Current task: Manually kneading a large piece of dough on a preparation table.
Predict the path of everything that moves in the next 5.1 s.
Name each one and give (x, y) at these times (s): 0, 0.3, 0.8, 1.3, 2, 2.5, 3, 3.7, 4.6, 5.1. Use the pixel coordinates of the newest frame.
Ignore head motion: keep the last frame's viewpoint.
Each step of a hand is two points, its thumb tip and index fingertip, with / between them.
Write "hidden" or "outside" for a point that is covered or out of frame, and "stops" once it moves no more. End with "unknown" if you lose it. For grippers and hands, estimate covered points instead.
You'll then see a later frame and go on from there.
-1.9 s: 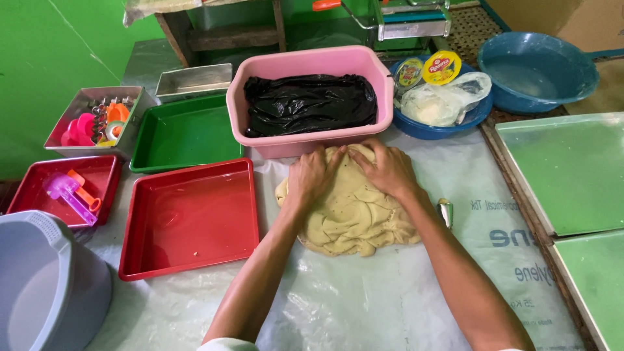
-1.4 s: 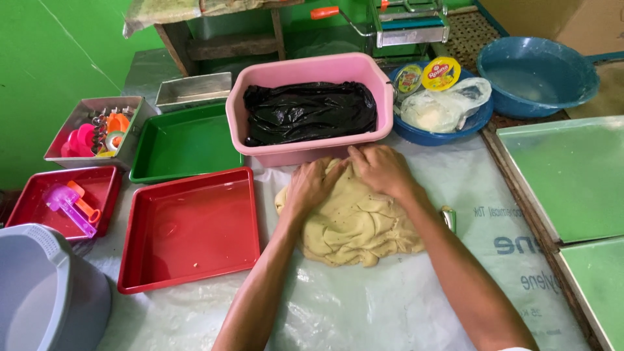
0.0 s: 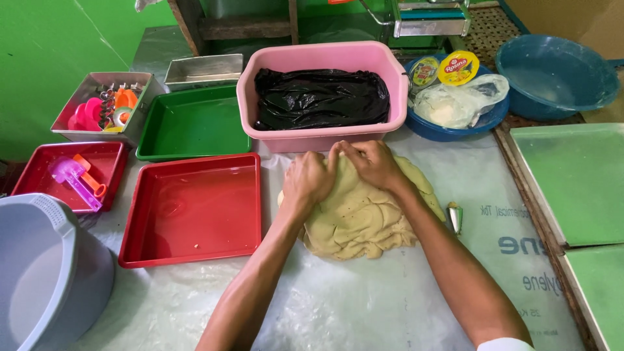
left hand: (340, 148)/(326, 171) (329, 152)/(317, 178) (381, 182)/(369, 169) (356, 185)/(355, 179) (375, 205)/(377, 190) (380, 211)/(374, 184) (387, 228)/(379, 179) (383, 257)/(380, 180) (375, 247)/(382, 186) (381, 233)/(373, 176)
right hand: (343, 145)/(356, 171) (337, 149)/(354, 169) (385, 163)/(382, 156) (381, 174)/(387, 175) (389, 218)/(384, 214) (387, 221)/(406, 203) (395, 217)/(404, 201) (404, 233)/(408, 197) (381, 235)/(403, 199) (379, 236)/(401, 198)

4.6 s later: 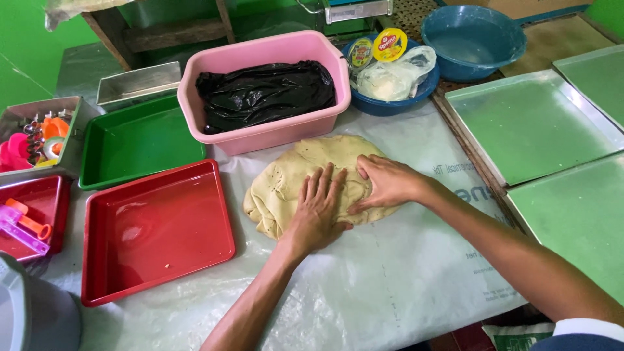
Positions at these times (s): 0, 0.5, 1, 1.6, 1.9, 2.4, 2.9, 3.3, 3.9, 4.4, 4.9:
left hand: (349, 230)/(343, 170) (351, 215)/(333, 163) (358, 222)/(338, 161) (358, 234)/(339, 168) (365, 228)/(342, 167) (387, 216)/(359, 148) (388, 216)/(364, 152) (396, 208)/(363, 143) (400, 198)/(360, 140) (388, 203)/(358, 142) (394, 204)/(359, 138)
right hand: (351, 217)/(365, 179) (350, 219)/(364, 179) (363, 228)/(363, 179) (389, 204)/(382, 170) (394, 213)/(385, 169) (401, 208)/(403, 174) (404, 194)/(389, 147) (401, 193)/(391, 150) (401, 203)/(405, 164) (402, 205)/(403, 172) (401, 208)/(413, 177)

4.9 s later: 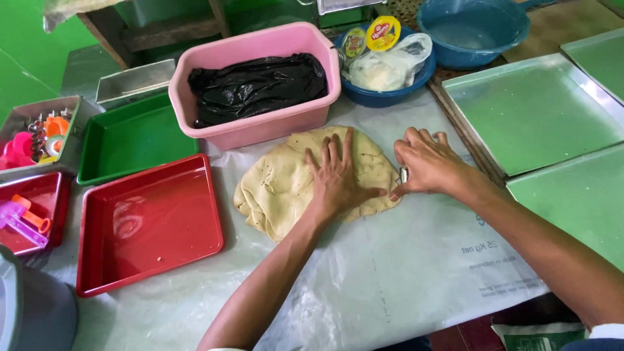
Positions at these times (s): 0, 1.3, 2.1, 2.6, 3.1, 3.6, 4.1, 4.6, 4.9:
large piece of pale yellow dough: (316, 181) (315, 189) (316, 185) (318, 182) (316, 186) (326, 184) (320, 184) (322, 187) (327, 188)
left hand: (385, 194)/(348, 127) (317, 223)/(279, 147) (322, 237)/(291, 156) (329, 228)/(287, 157) (293, 238)/(251, 165) (293, 234)/(253, 174) (250, 218)/(224, 186) (250, 202)/(233, 185) (269, 172)/(249, 188)
right hand: (393, 198)/(405, 165) (334, 203)/(342, 173) (322, 208)/(339, 179) (330, 216)/(329, 168) (319, 219)/(328, 182) (306, 238)/(301, 191) (304, 239)/(311, 201) (291, 211)/(297, 195) (288, 186)/(290, 175)

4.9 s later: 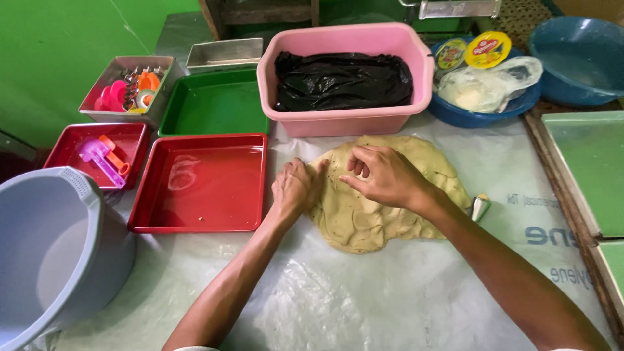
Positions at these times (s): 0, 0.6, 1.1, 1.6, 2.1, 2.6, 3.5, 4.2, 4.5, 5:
large piece of pale yellow dough: (383, 192) (377, 193) (379, 196) (378, 193) (387, 198) (377, 202) (380, 197) (381, 196) (374, 201) (377, 201)
left hand: (327, 164)/(302, 174) (336, 161)/(305, 156) (387, 151)/(364, 149) (386, 145)/(366, 135) (389, 168)/(375, 154) (394, 152)/(374, 162) (376, 151)/(366, 169) (363, 163)/(342, 186) (357, 166)/(347, 189) (351, 174)/(345, 181)
right hand: (348, 181)/(353, 171) (385, 145)/(396, 141) (399, 144)/(406, 140) (397, 142)/(405, 138) (422, 150)/(427, 155) (413, 212)/(428, 210) (375, 173)/(396, 167) (392, 176)/(403, 173) (384, 161)/(388, 149) (335, 180)/(365, 171)

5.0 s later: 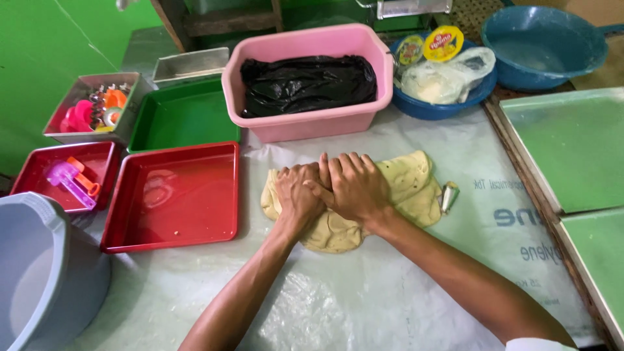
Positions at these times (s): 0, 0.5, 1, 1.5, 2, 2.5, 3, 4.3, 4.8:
large piece of pale yellow dough: (351, 200) (357, 202) (357, 205) (357, 203) (357, 203) (374, 206) (389, 198) (375, 197) (372, 197)
left hand: (324, 176)/(319, 183) (304, 165)/(296, 187) (297, 163)/(292, 190) (288, 172)/(282, 173) (278, 164)/(268, 191) (307, 171)/(315, 173) (388, 156)/(383, 169) (375, 142)/(351, 161) (368, 147)/(362, 141)
right hand: (306, 183)/(336, 172) (319, 174)/(343, 183) (312, 172)/(320, 163) (288, 183)/(310, 180) (285, 175)/(307, 186) (326, 144)/(321, 168) (428, 100)/(410, 119) (396, 147)/(414, 161) (387, 168)/(418, 164)

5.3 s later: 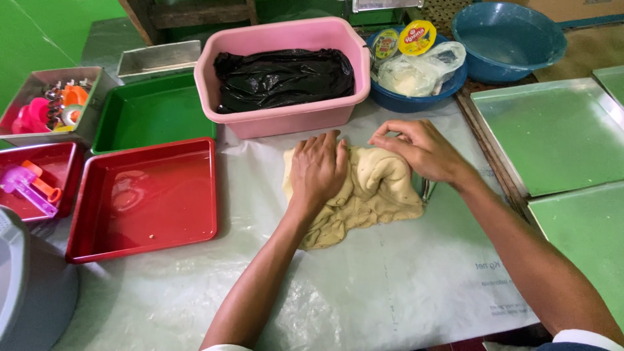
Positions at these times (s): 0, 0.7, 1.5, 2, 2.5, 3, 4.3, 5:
large piece of pale yellow dough: (351, 193) (333, 196) (331, 195) (337, 197) (337, 198) (339, 198) (336, 196) (334, 193)
left hand: (343, 143)/(338, 136) (293, 130)/(305, 119) (302, 115)/(305, 115) (334, 128)/(322, 153) (323, 126)/(317, 135) (322, 135)/(315, 131) (291, 140)/(287, 136) (294, 233)/(321, 206)
right hand: (377, 139)/(371, 146) (293, 150)/(312, 125) (310, 147)/(318, 151) (329, 153)/(329, 145) (326, 137)/(342, 153) (323, 133)/(334, 138) (296, 133)/(306, 142) (402, 225)/(368, 186)

